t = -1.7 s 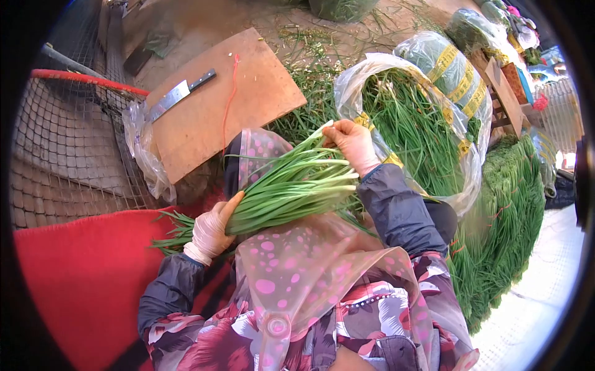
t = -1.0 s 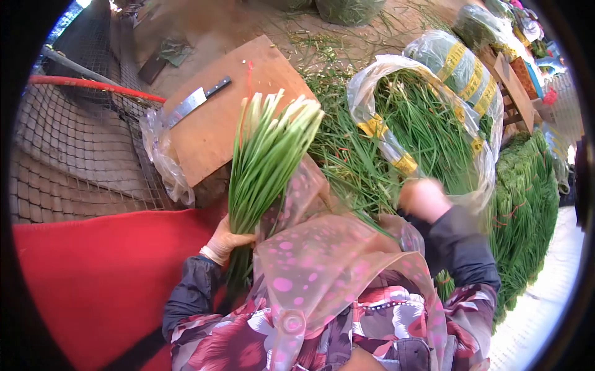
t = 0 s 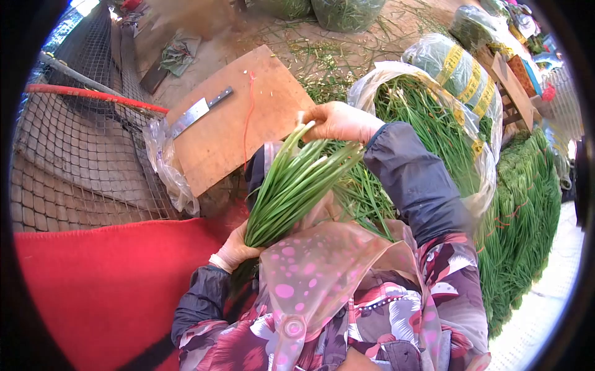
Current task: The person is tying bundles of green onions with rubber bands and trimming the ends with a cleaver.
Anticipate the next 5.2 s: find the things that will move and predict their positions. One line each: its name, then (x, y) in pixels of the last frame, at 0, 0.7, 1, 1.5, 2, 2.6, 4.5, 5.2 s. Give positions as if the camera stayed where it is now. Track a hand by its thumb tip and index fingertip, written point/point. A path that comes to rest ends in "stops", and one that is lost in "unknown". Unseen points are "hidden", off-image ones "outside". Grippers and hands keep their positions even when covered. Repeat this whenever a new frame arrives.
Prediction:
bunch of cleaned green onions: (288, 190) (282, 192) (269, 183) (317, 159) (452, 121) (391, 193) (371, 213) (384, 215)
left hand: (268, 250)/(267, 217) (265, 253)/(264, 217) (260, 250)/(267, 224) (297, 242)/(300, 203) (355, 183)/(350, 125) (368, 143)/(377, 130) (331, 153)/(333, 125) (360, 141)/(369, 121)
right hand: (308, 138)/(303, 128) (422, 88)/(410, 95) (416, 212)/(417, 204) (357, 183)/(307, 152) (451, 139)/(426, 114) (408, 184)/(391, 167) (428, 180)/(432, 162) (402, 136)/(394, 95)

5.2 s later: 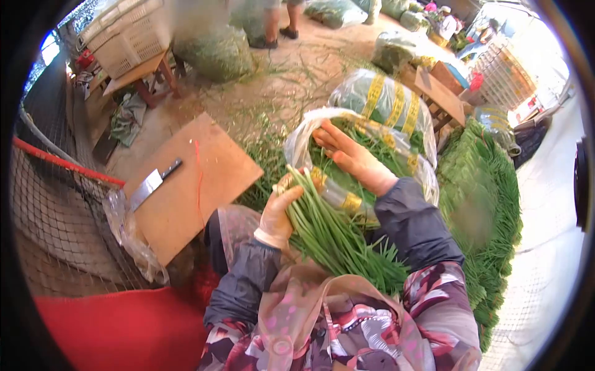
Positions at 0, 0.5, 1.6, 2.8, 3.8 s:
bunch of cleaned green onions: (335, 239) (245, 177) (300, 113) (183, 178) (182, 189)
left hand: (299, 185)/(304, 166) (213, 116)/(195, 92) (253, 204)/(254, 177) (229, 180)/(214, 168) (221, 187)/(218, 184)
right hand: (331, 172)/(321, 140) (334, 232)/(331, 210) (312, 125)/(278, 116) (207, 152)/(200, 146) (204, 166)/(187, 154)

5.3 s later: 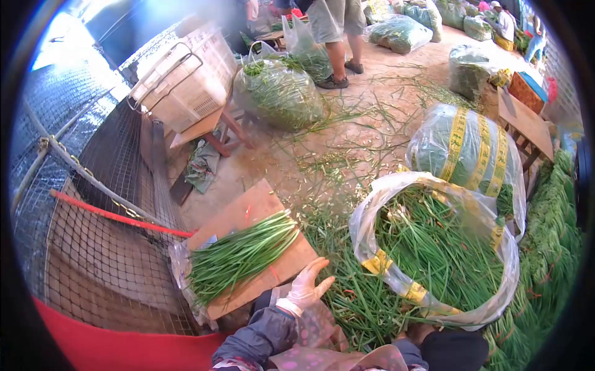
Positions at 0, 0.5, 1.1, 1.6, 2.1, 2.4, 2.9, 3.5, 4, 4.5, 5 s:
open plastic sack of green onions with yellow tape: (435, 250) (435, 250) (435, 250) (435, 250) (435, 250) (435, 250) (435, 250) (435, 250) (421, 234) (408, 233) (415, 235)
pile of green onion scraps: (358, 283) (358, 283) (327, 233) (318, 203) (319, 195) stops
left hand: (332, 281)/(325, 262) (330, 277)/(325, 260) (322, 278)/(318, 258) (319, 276)/(317, 255) (307, 282)/(304, 264) (297, 287)/(296, 273) (306, 308)/(305, 289) (346, 278)/(334, 258) (353, 244)/(351, 235) stops
right hand: (409, 330)/(407, 335) (388, 307)/(386, 310) (352, 247)/(350, 248) (366, 195)/(365, 194) (365, 239)/(363, 238) (331, 319)/(335, 311) (336, 326)/(341, 311) (445, 255)/(446, 243) (401, 229)/(412, 198) (436, 221)/(437, 205) (380, 242)/(389, 217)

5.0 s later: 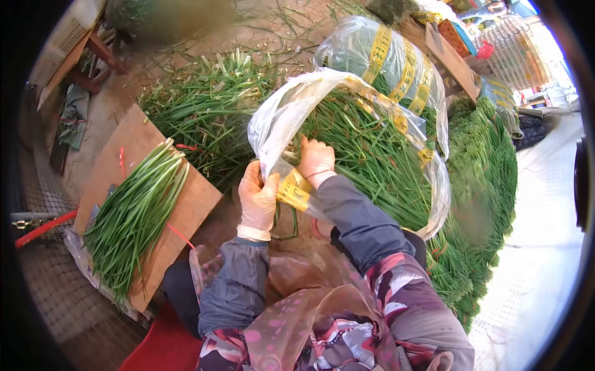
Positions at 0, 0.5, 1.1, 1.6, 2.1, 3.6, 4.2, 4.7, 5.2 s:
bunch of green onions with yellowed leaves: hidden (300, 145) (315, 162) (374, 150) (357, 141) (512, 189) (536, 289) outside (306, 325)
open plastic sack of green onions with yellow tape: (353, 153) (352, 147) (346, 142) (356, 140) (339, 143) (357, 157) (373, 196) stops
left hand: (276, 174)/(271, 162) (270, 173)/(267, 160) (270, 170)/(265, 158) (324, 150)/(323, 129) (322, 136)/(300, 122) (340, 167)/(336, 157) unknown
right hand: (295, 160)/(303, 129) (289, 161)/(306, 131) (309, 158)/(311, 134) (372, 142)/(374, 119) (343, 111)/(342, 100) unknown

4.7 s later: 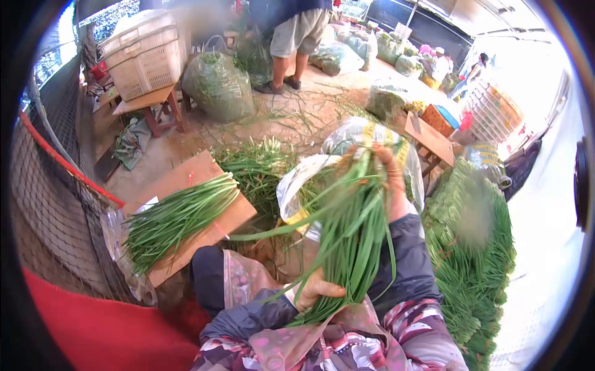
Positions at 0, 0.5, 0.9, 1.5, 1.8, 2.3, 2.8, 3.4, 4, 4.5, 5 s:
bunch of green onions with yellowed leaves: (353, 232) (300, 222) (269, 217) (160, 188) (203, 215) (222, 247) (261, 261) (241, 281) (244, 291) (233, 285) (249, 298)
left hand: (337, 287)/(355, 263) (305, 264)/(291, 236) (287, 265)/(285, 252) (195, 255)/(194, 235) (210, 277)/(206, 259) (214, 299)/(213, 278) (234, 307)/(228, 282) (204, 303)/(216, 279) (215, 286)/(231, 274) (203, 288)/(214, 273) (209, 314)/(213, 291)
right hand: (387, 150)/(359, 147) (311, 220)/(301, 209) (331, 232)/(320, 218) (354, 214)/(356, 194) (347, 182)/(355, 155) (283, 235)/(277, 235) (269, 252)/(263, 236) (320, 223)/(317, 220) (273, 258)/(273, 260) (285, 260)/(272, 234) (308, 256)/(309, 255)

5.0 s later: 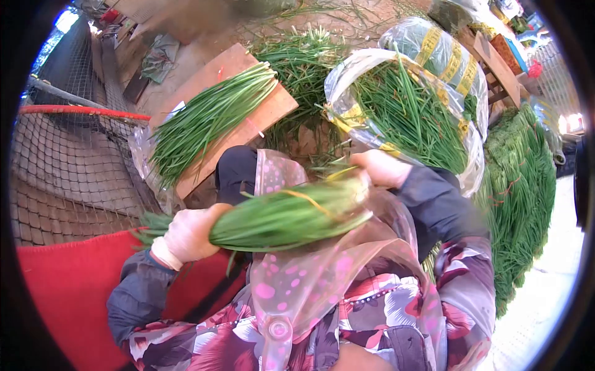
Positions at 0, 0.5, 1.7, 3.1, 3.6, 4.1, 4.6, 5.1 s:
bunch of green onions with yellowed leaves: (274, 220) (276, 184) (265, 196) (245, 197) (239, 193) (266, 171) (442, 73) (420, 118)
open plastic sack of green onions with yellow tape: (406, 116) (406, 116) (406, 116) (406, 116) (406, 116) (397, 110) (365, 79) (365, 79)
left hand: (225, 239)/(230, 211) (250, 245)/(252, 209) (216, 225)/(223, 193) (209, 224)/(203, 197) (218, 215)/(214, 190) (229, 218)/(233, 183) (434, 113)/(428, 91) (301, 143)/(295, 143)
right hand: (355, 170)/(355, 168) (366, 120)/(359, 116) (343, 148)/(330, 133) (358, 102)/(349, 89) (275, 165)/(257, 149) (433, 95)/(434, 87) (436, 89)/(441, 87) (417, 82)/(427, 74)

